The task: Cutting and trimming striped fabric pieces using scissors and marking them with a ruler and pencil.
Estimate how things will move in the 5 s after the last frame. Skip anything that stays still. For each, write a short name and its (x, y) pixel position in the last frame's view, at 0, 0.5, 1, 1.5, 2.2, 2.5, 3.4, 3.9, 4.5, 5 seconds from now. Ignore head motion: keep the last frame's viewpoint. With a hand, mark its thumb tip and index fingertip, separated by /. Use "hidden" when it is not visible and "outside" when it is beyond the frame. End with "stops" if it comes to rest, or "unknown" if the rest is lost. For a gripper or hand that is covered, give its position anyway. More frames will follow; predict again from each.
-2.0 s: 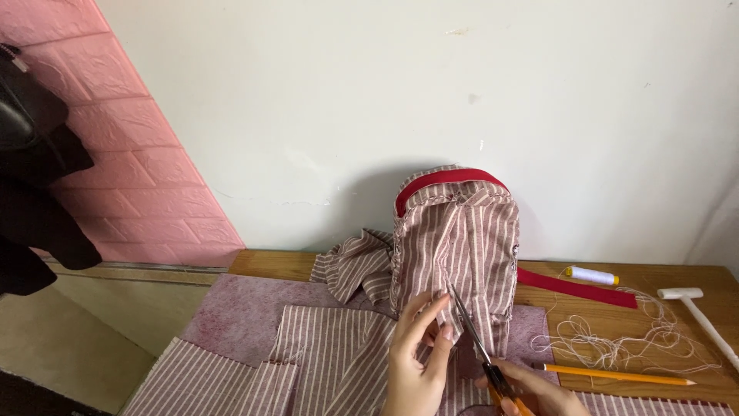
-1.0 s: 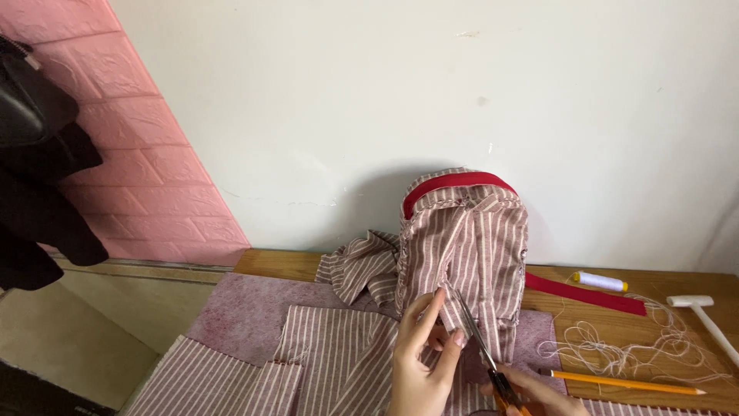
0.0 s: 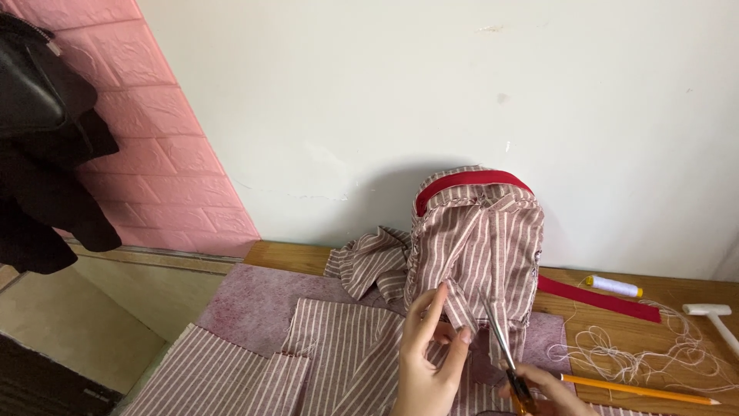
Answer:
left hand: (469, 334)/(443, 285) (466, 332)/(435, 281) (467, 332)/(435, 281) (457, 323)/(435, 280) (460, 328)/(450, 292) stops
right hand: outside/(512, 368) outside/(509, 370) outside/(505, 369) (523, 411)/(509, 372) outside/(508, 372) outside/(516, 374) outside/(508, 374) (517, 414)/(509, 373) outside/(502, 376) (519, 415)/(504, 378)

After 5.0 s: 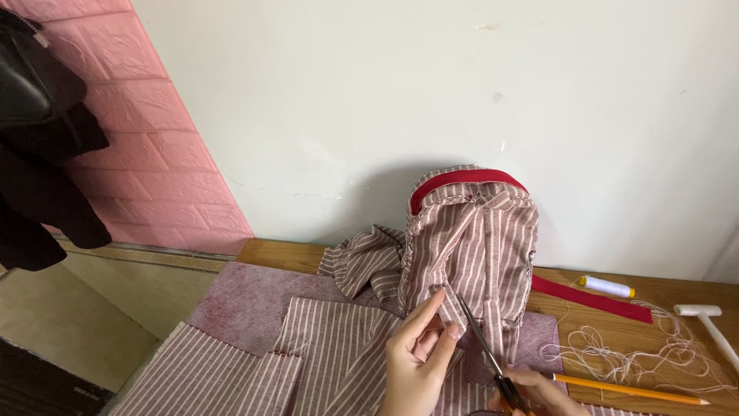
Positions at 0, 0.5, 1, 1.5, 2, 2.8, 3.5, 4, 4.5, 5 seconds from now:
right hand: (512, 414)/(498, 377) outside/(499, 379) (509, 413)/(497, 376) (511, 410)/(499, 377) outside/(499, 372) outside/(496, 372) (527, 407)/(509, 371) outside/(502, 372) stops

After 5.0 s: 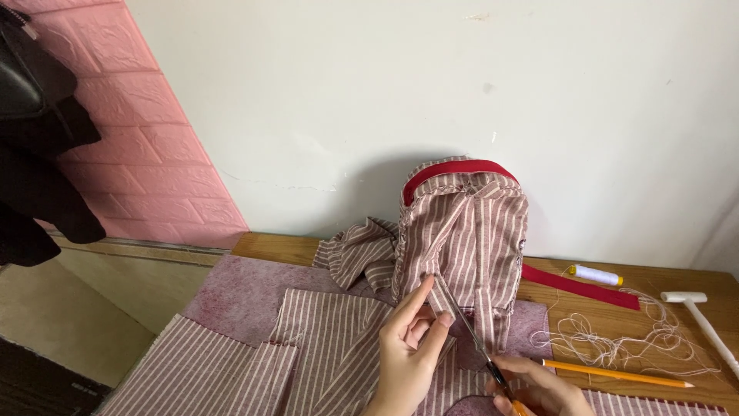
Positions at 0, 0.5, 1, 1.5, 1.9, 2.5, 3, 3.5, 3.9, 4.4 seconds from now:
left hand: (448, 318)/(431, 277) (448, 320)/(430, 277) (448, 319)/(429, 278) (447, 319)/(425, 275) (441, 317)/(421, 273) (436, 323)/(428, 281) (439, 325)/(433, 281) (433, 311)/(430, 280) (431, 309)/(430, 278) (433, 312)/(445, 299)
right hand: (497, 403)/(489, 363) (495, 406)/(488, 363) (498, 403)/(491, 363) (500, 405)/(490, 363) (500, 402)/(492, 356) (506, 405)/(497, 359) (505, 398)/(495, 356) (509, 394)/(499, 355) (501, 404)/(492, 360) (506, 400)/(497, 359)

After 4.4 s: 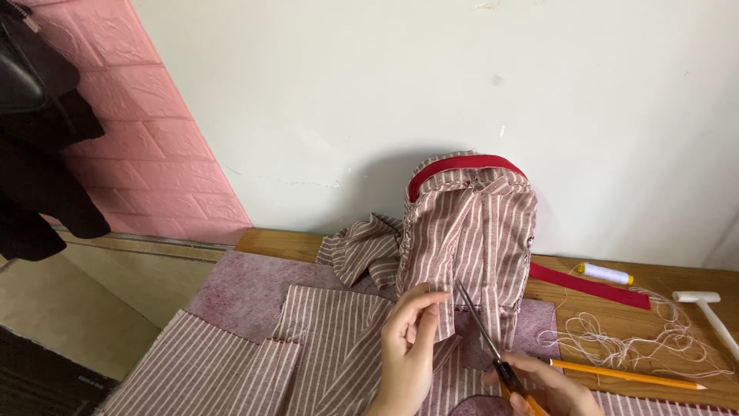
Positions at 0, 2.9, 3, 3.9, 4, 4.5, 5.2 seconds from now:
orange-handled scissors: (499, 361) (542, 354) (540, 352) (527, 355) (526, 355) (508, 360) (509, 363)
right hand: (511, 399)/(502, 358) (521, 391)/(540, 336) (519, 390)/(535, 338) (512, 390)/(526, 334) (512, 391)/(525, 335) (502, 391)/(501, 334) (501, 396)/(505, 345)

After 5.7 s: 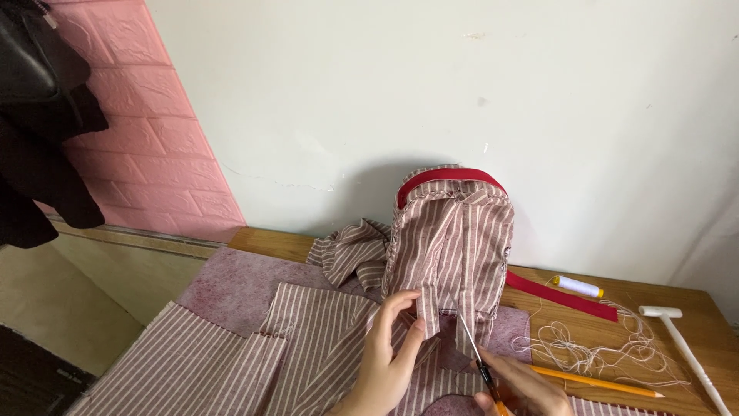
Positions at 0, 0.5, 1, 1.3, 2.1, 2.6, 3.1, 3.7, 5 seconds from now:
orange-handled scissors: (482, 365) (482, 360) (476, 356) (474, 355) (471, 359) (472, 362) (471, 361) (470, 367) (464, 367)
left hand: (422, 322)/(419, 295) (428, 326)/(429, 297) (423, 325)/(408, 279) (424, 325)/(405, 278) (425, 327)/(404, 279) (429, 333)/(420, 285) (429, 330)/(413, 280) stops
right hand: (474, 393)/(478, 350) (472, 398)/(479, 343) (477, 390)/(474, 343) (473, 394)/(474, 341) (474, 397)/(470, 347) (481, 393)/(476, 355) (481, 394)/(478, 355) (487, 406)/(476, 361) (474, 403)/(464, 358)

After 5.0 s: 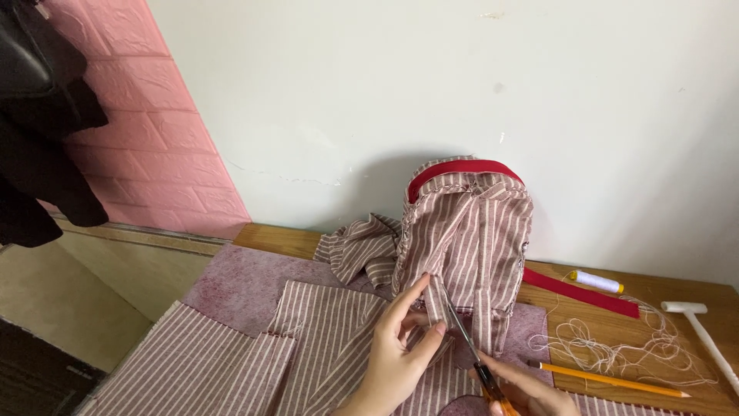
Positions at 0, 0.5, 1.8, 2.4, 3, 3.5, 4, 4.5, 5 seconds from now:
left hand: (444, 331)/(422, 276) (428, 314)/(431, 284) (435, 322)/(429, 287) (436, 327)/(431, 287) (438, 321)/(432, 287) (437, 322)/(439, 293) (437, 322)/(434, 287) (438, 321)/(433, 285) (439, 323)/(437, 291)
right hand: (490, 401)/(479, 354) (492, 399)/(479, 353) (489, 399)/(477, 352) (489, 399)/(482, 354) (487, 403)/(481, 355) (484, 404)/(479, 356) (485, 405)/(482, 357) (493, 401)/(488, 351) outside/(486, 354)

